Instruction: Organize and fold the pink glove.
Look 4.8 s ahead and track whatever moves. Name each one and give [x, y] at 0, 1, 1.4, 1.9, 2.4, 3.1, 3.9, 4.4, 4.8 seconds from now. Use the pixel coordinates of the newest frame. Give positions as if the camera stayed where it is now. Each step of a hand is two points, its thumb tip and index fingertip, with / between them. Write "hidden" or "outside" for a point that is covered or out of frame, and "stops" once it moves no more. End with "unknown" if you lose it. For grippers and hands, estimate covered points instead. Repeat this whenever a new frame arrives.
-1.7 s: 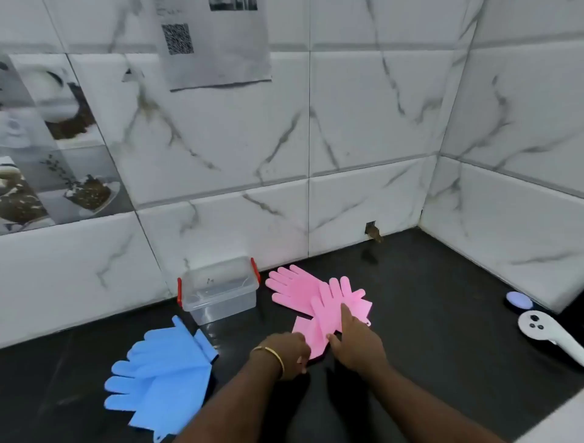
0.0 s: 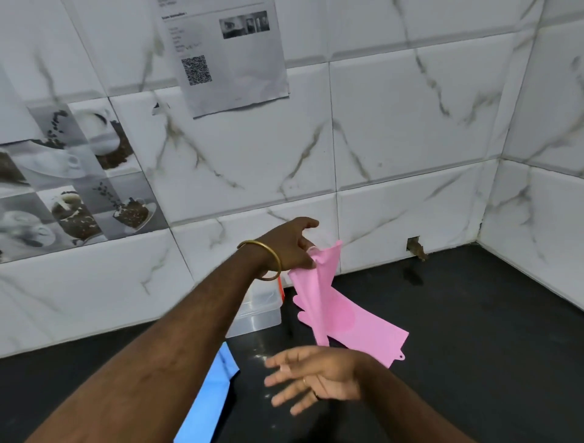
pink rubber glove: [317, 288] [315, 376] [305, 423] [305, 423] [303, 423] outside stops
pink rubber glove: [358, 326] [358, 326] [358, 326] [358, 326] [348, 316] [340, 288] [331, 298] [301, 368] [314, 405]
left hand: [312, 264]/[318, 226] [216, 398]/[233, 401] outside outside [265, 442]/[254, 434] [354, 256]/[344, 239] unknown
right hand: [278, 368]/[267, 362] [325, 364]/[338, 356] [334, 434]/[354, 377] [378, 390]/[374, 377] [390, 359]/[387, 348] [361, 250]/[353, 254] [251, 297]/[268, 270] [293, 378]/[311, 389] [340, 421]/[333, 399]

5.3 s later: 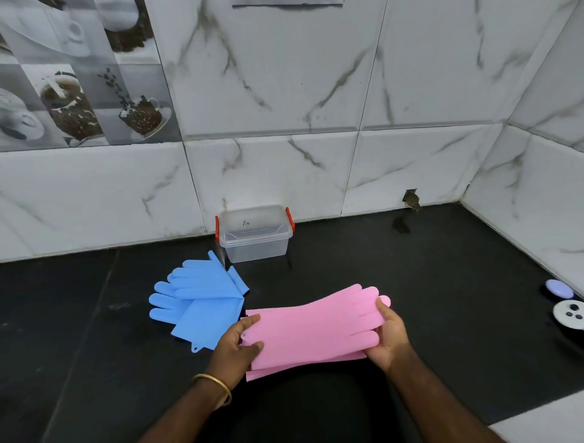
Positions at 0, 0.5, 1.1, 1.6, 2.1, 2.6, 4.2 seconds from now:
pink rubber glove: [306, 364] [306, 364] hidden hidden [308, 340] [311, 329] [344, 303]
pink rubber glove: [315, 330] [312, 330] [310, 334] [308, 335] [311, 334] [316, 323] [353, 292]
left hand: [260, 340]/[259, 316] [258, 350]/[251, 320] [255, 356]/[246, 326] [251, 347]/[242, 331] [255, 340]/[240, 333] [271, 326]/[251, 306] [326, 294]/[329, 276]
right hand: [375, 296]/[354, 298] [369, 300]/[349, 303] [363, 306]/[350, 307] [367, 315]/[372, 304] [358, 316]/[365, 319] [363, 300]/[362, 291] [330, 258]/[309, 266]

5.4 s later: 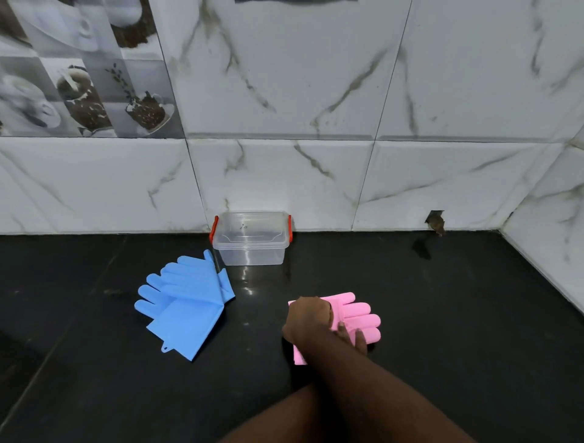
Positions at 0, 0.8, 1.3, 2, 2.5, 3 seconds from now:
pink rubber glove: [338, 324] [335, 315] [327, 263] [340, 331] [362, 264] [360, 312]
right hand: [300, 325]/[304, 322] [320, 288]/[319, 293] [342, 259]/[372, 238] [364, 339]/[366, 331] [385, 281]/[409, 257] [383, 325]/[386, 309]

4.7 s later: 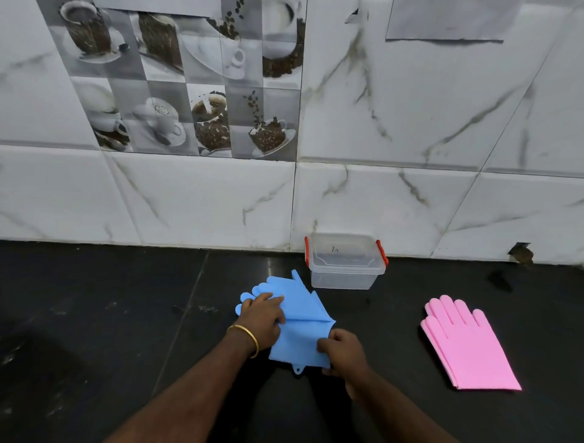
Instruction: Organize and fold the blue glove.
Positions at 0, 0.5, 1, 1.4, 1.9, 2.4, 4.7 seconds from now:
blue rubber glove: [297, 320] [339, 305] [405, 365] [394, 371] [391, 388] stops
blue rubber glove: [251, 298] [251, 298] [251, 298] [251, 298] [251, 298] [251, 298] [330, 283]
left hand: [277, 323]/[284, 323] [282, 298]/[282, 277] [322, 338]/[334, 311] [323, 344]/[332, 321] [364, 383]/[348, 343] [349, 370]/[337, 342] [334, 264]/[344, 263]
right hand: [319, 350]/[323, 350] [380, 304]/[377, 300] [441, 323]/[442, 310] [425, 344]/[424, 330] [382, 376]/[382, 341] [340, 319]/[339, 306] [345, 320]/[338, 305]

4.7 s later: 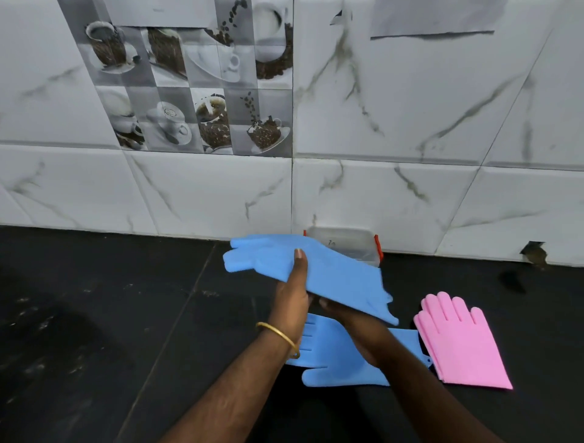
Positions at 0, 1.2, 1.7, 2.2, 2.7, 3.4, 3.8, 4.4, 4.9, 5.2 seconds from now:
blue rubber glove: [342, 358] [342, 358] [342, 358] [342, 358] [342, 358] [351, 358] [355, 358] [334, 350] [327, 348] [326, 346]
blue rubber glove: [315, 271] [355, 342] [349, 349] [345, 351] [353, 340] [351, 352] [349, 352] [329, 343] [322, 340] [322, 339]
left hand: [302, 249]/[319, 250] [313, 313]/[322, 310] [310, 328]/[314, 325] [300, 327]/[306, 325] [305, 328]/[308, 322] [293, 337]/[281, 335] [289, 340]/[284, 336] [347, 371]/[347, 351] [356, 367]/[353, 334] [356, 367]/[349, 333]
right hand: [323, 305]/[318, 291] [399, 332]/[404, 339] [385, 347]/[409, 343] [388, 348]/[397, 350] [413, 341]/[410, 319] [407, 371]/[424, 345] [400, 380]/[419, 355] [383, 384]/[405, 365] [383, 369]/[395, 363] [381, 354]/[388, 356]

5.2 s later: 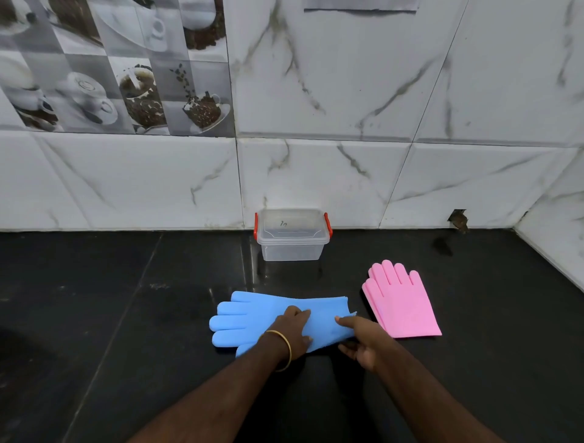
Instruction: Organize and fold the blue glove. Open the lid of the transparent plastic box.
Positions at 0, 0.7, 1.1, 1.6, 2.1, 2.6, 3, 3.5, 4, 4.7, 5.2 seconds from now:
blue rubber glove: [281, 322] [272, 332] [264, 323] [259, 324] [264, 293] [283, 299] [297, 251] [250, 334] [200, 307] [210, 312] [210, 312]
blue rubber glove: [278, 316] [241, 314] [230, 314] [219, 314] hidden hidden hidden hidden hidden hidden hidden
left hand: [312, 337]/[305, 307] [318, 290]/[301, 294] [258, 310]/[258, 302] [244, 313]/[240, 300] [244, 265]/[240, 282] [264, 264]/[284, 296] [275, 255]/[271, 240] [227, 342]/[237, 326] [176, 328]/[178, 305] [202, 305]/[182, 295] [259, 258]/[241, 239]
right hand: [334, 322]/[340, 322] [293, 311]/[291, 313] [286, 316]/[294, 309] [274, 322]/[280, 323] [281, 283]/[284, 279] [293, 287]/[290, 283] [298, 285]/[325, 234] [267, 332]/[267, 332] [223, 325]/[225, 315] [255, 322]/[267, 312] [315, 265]/[338, 243]

